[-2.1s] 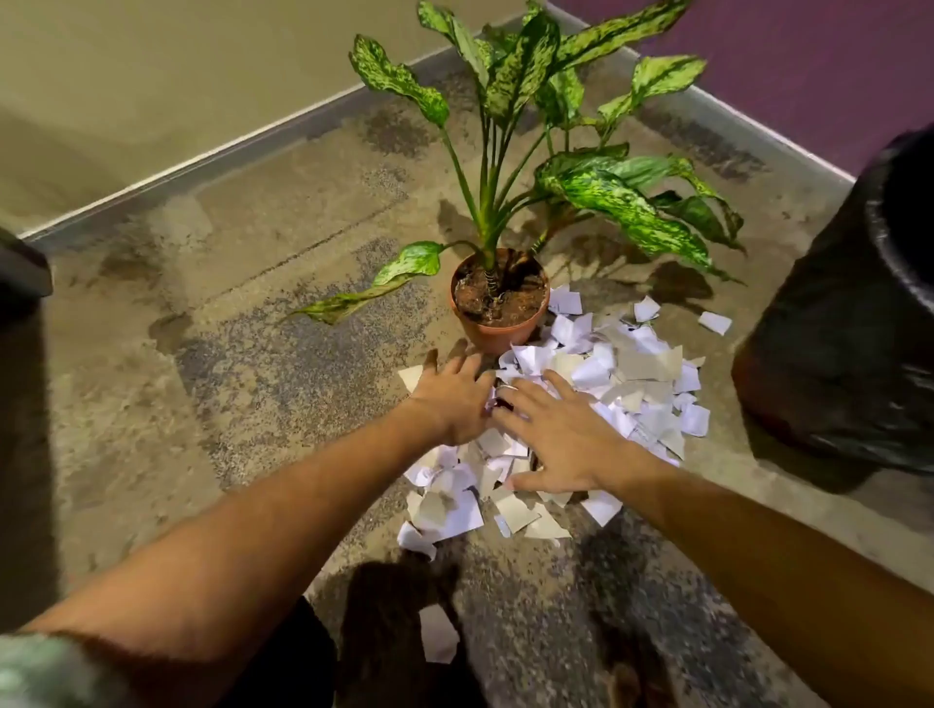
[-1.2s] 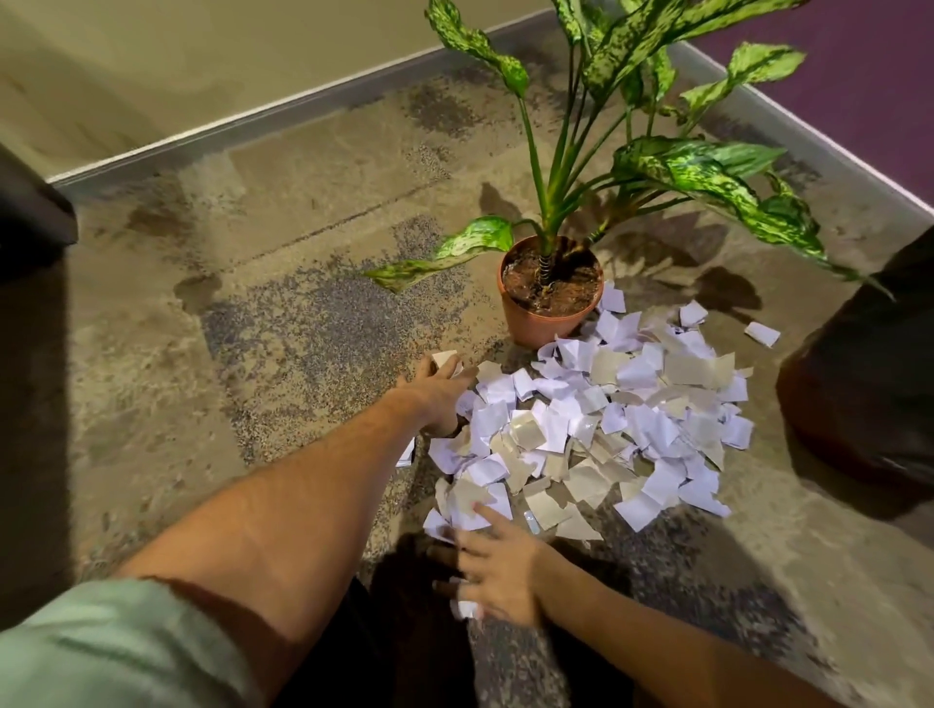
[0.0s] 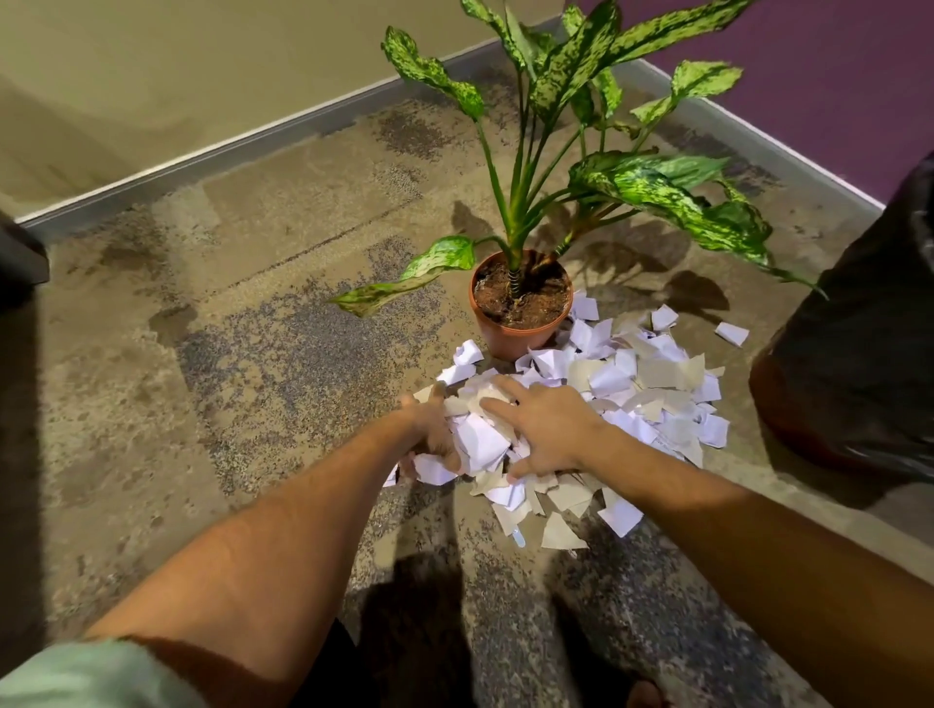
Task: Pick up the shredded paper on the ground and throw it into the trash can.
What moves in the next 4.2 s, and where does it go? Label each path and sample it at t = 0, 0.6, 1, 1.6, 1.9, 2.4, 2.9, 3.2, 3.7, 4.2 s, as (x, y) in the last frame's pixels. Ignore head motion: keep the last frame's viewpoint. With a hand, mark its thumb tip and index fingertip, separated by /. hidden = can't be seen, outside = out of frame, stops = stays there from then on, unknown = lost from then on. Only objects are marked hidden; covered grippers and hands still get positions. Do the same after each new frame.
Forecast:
pile of torn paper scraps: (584, 416) (598, 422) (606, 442) (606, 442) (606, 442) (606, 442) (606, 442) (606, 442) (607, 430) (605, 416)
handful of paper scraps: hidden (503, 404) (558, 383) (791, 316) outside outside hidden hidden hidden hidden
handful of paper scraps: hidden (533, 423) (617, 388) outside outside outside outside hidden hidden hidden
left hand: (452, 473)/(444, 388) (495, 433)/(506, 412) (542, 372)/(560, 366) (767, 292)/(802, 269) outside outside outside (871, 438)/(875, 425) (577, 408)/(578, 398) (408, 442)/(402, 403)
right hand: (514, 479)/(482, 398) (574, 419)/(555, 417) (665, 386)/(658, 389) outside outside outside outside outside (625, 461)/(615, 438) (493, 434)/(463, 386)

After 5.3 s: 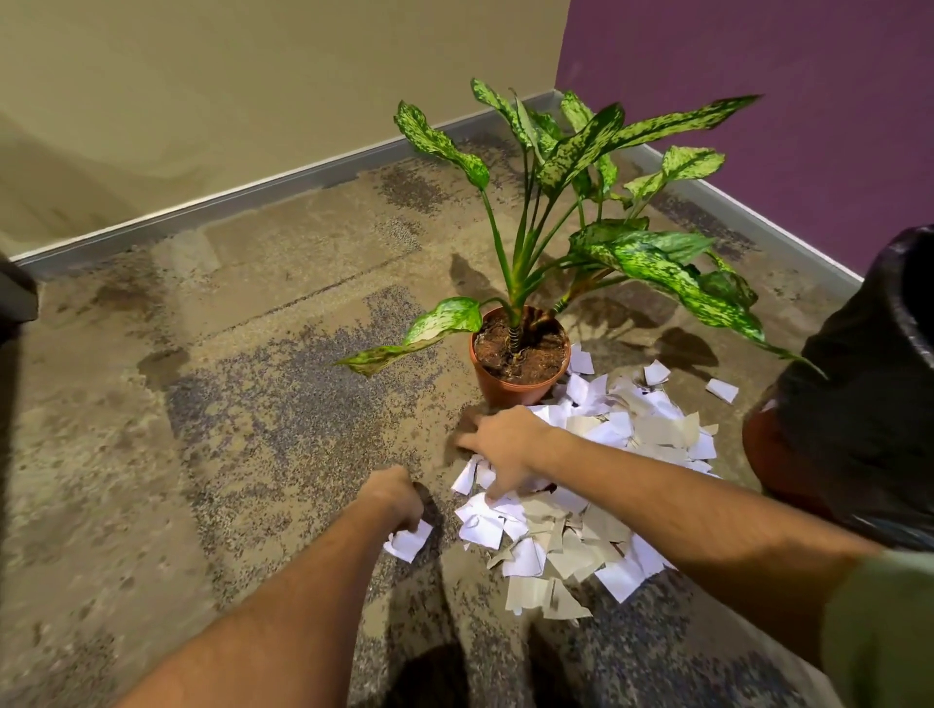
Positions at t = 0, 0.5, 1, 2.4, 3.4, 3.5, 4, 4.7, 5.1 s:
pile of torn paper scraps: (591, 482) (603, 474) (616, 486) (667, 519) (667, 519) (667, 519) (667, 519) (620, 471) (613, 482)
handful of paper scraps: hidden hidden (534, 521) outside hidden hidden hidden hidden hidden
handful of paper scraps: hidden hidden (537, 469) outside hidden hidden hidden hidden hidden
left hand: (415, 527)/(404, 502) (476, 561)/(458, 515) (524, 522)/(526, 496) outside outside (928, 449)/outside (624, 502)/(594, 450) (582, 571)/(569, 496) (572, 561)/(580, 473)
right hand: (487, 502)/(460, 441) (517, 534)/(490, 511) (555, 494)/(531, 484) outside outside outside (700, 520)/(696, 457) (624, 531)/(602, 484) (667, 486)/(644, 474)

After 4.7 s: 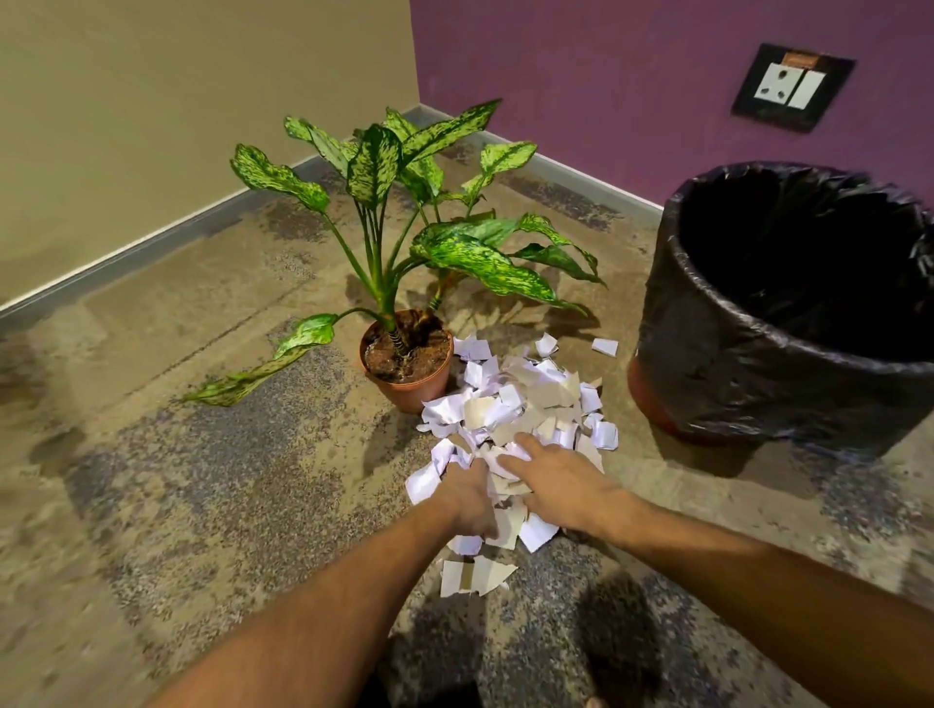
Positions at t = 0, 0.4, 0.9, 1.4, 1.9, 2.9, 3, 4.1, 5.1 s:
pile of torn paper scraps: (511, 438) (503, 450) (517, 454) (528, 451) (565, 477) (565, 477) (565, 477) (512, 453) (522, 456)
handful of paper scraps: hidden (525, 442) (624, 287) (828, 236) hidden hidden hidden hidden hidden
handful of paper scraps: hidden hidden (493, 471) (497, 457) (605, 356) hidden hidden hidden hidden
left hand: (497, 536)/(479, 473) (487, 530)/(486, 450) (494, 485)/(496, 454) (480, 454)/(496, 443) (590, 367)/(611, 353) (651, 349)/(678, 337) (603, 380)/(626, 371) (468, 566)/(485, 487) (482, 505)/(499, 487)
right hand: (526, 491)/(503, 455) (548, 440)/(531, 436) (650, 280)/(635, 259) (820, 259)/(826, 231) (848, 268)/(865, 212) (790, 251)/(773, 244) (726, 292)/(710, 291) (545, 480)/(485, 445) (566, 427)/(546, 418)

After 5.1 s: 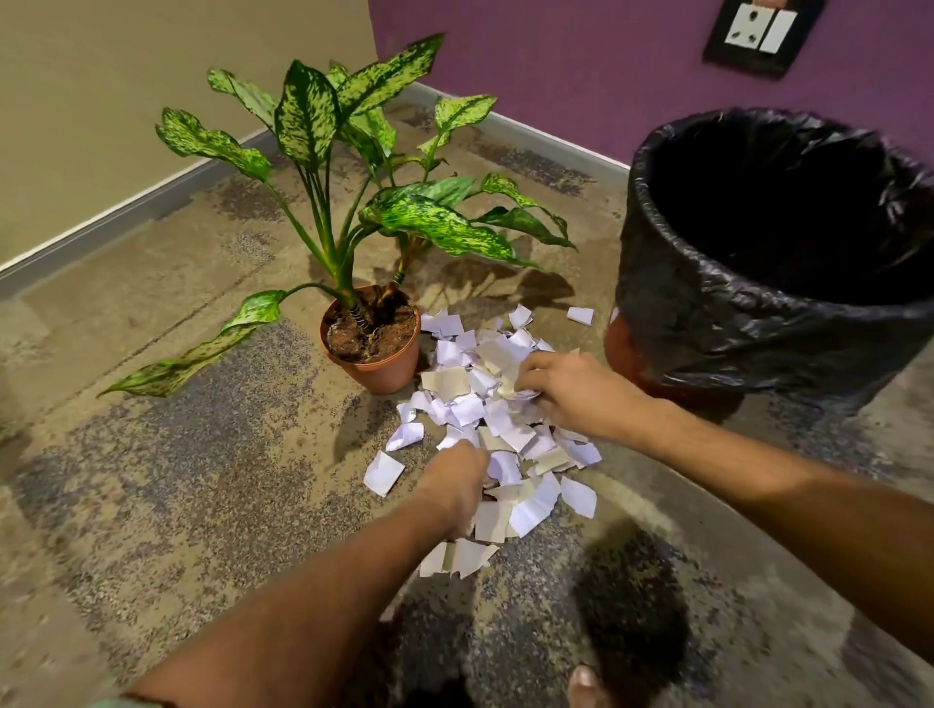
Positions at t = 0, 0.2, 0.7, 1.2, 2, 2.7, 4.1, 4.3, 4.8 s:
pile of torn paper scraps: (496, 431) (495, 435) (515, 438) (515, 438) (515, 438) (515, 438) (498, 413) (494, 407) (509, 404)
handful of paper scraps: (518, 391) (544, 381) (704, 175) (859, 169) hidden hidden hidden hidden hidden
handful of paper scraps: hidden hidden (516, 370) (656, 209) hidden hidden hidden hidden hidden
handful of paper scraps: hidden hidden hidden hidden hidden hidden hidden (510, 444) (574, 408)
left hand: (458, 483)/(476, 464) (466, 448)/(483, 436) (501, 387)/(534, 367) (628, 272)/(675, 250) (743, 315)/(805, 288) (464, 477)/(469, 425) (450, 513)/(464, 507) (457, 490)/(472, 480) (496, 433)/(494, 418)
right hand: (538, 398)/(518, 390) (563, 385)/(550, 380) (718, 148)/(764, 184) (782, 179)/(815, 164) (867, 118)/(839, 116) (528, 436)/(521, 438) (550, 469)/(513, 460) (554, 450)/(518, 442) (585, 415)/(560, 384)

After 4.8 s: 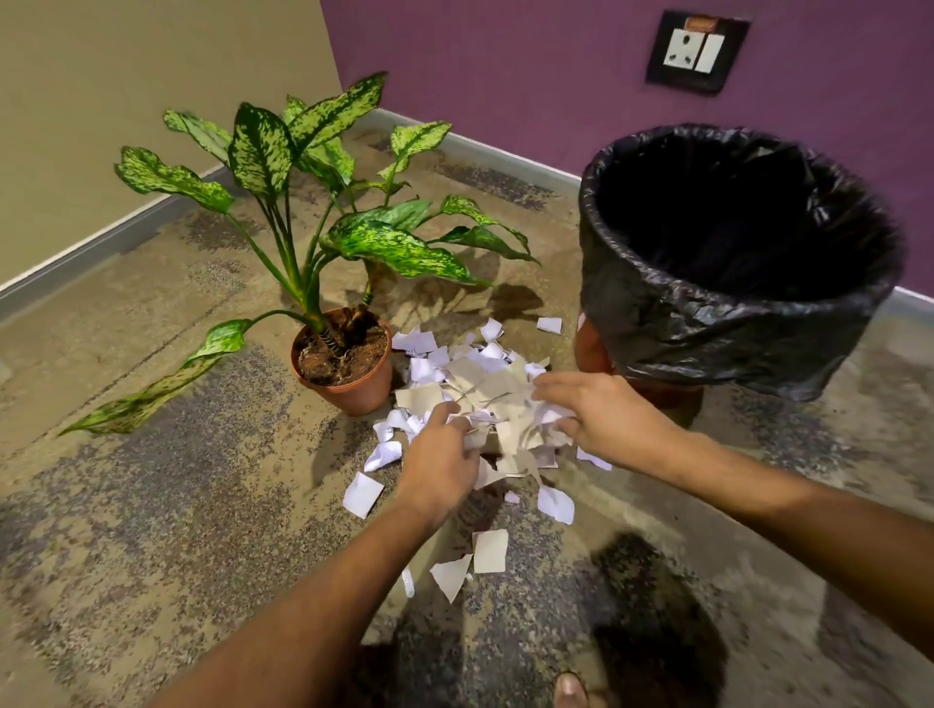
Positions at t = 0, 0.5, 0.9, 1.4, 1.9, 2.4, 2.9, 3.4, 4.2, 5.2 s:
pile of torn paper scraps: (482, 416) (515, 435) (515, 435) (515, 435) (515, 435) (515, 435) (476, 422) (475, 414) (465, 432) (494, 474)
handful of paper scraps: (543, 416) (617, 298) (680, 229) hidden hidden hidden hidden hidden hidden hidden
handful of paper scraps: (470, 431) (487, 429) (539, 373) (725, 186) hidden hidden hidden hidden hidden hidden
left hand: (470, 446)/(468, 431) (481, 432)/(484, 426) (535, 360)/(534, 363) (707, 177)/(693, 186) (718, 220)/(713, 182) (502, 396)/(505, 375) (418, 447)/(400, 412) (403, 480)/(358, 424) (404, 520)/(376, 436) (471, 502)/(457, 419)
right hand: (553, 422)/(528, 394) (618, 288)/(609, 274) (710, 239)/(709, 195) (785, 222)/(784, 150) (743, 216)/(702, 182) (524, 393)/(510, 396) (509, 386)/(503, 359) (492, 326)/(519, 305) (397, 388)/(399, 376) (523, 458)/(514, 389)

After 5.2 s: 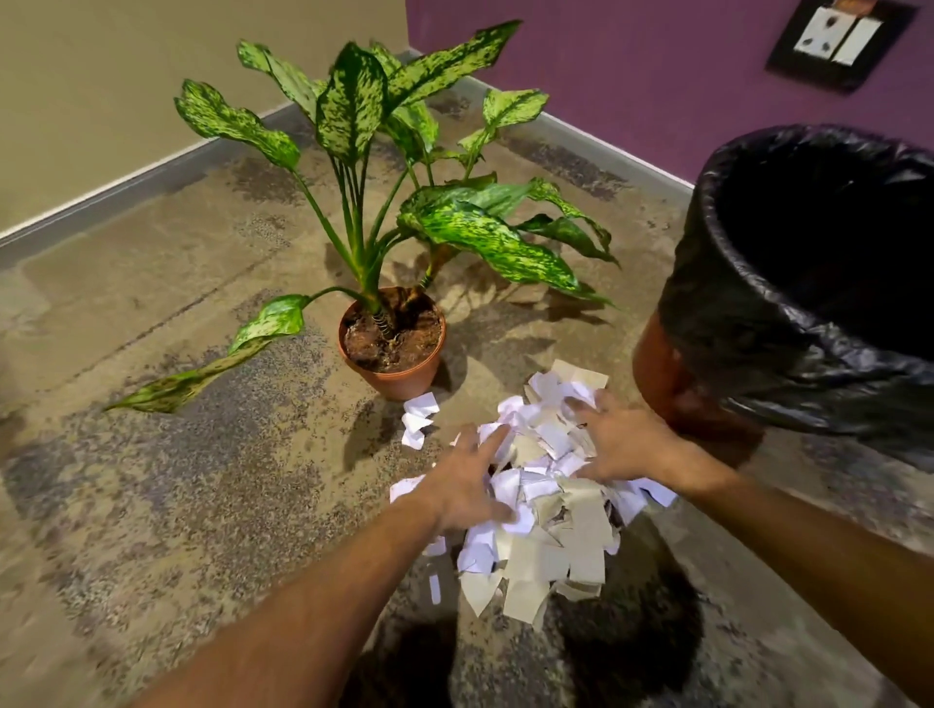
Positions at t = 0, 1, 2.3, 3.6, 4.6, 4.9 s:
pile of torn paper scraps: (540, 489) (538, 500) (614, 537) (614, 537) (548, 486) (547, 498)
handful of paper scraps: hidden (508, 472) (768, 272) hidden hidden hidden
handful of paper scraps: hidden (574, 472) (860, 283) hidden hidden hidden
left hand: (512, 516)/(505, 423) (492, 481)/(508, 456) (787, 273)/(779, 239) (558, 434)/(576, 422) (494, 536)/(534, 496) (483, 486)/(513, 470)
right hand: (571, 476)/(567, 398) (594, 468)/(564, 457) (930, 242)/(907, 213) (620, 456)/(625, 381) (566, 532)/(541, 496) (593, 493)/(569, 447)

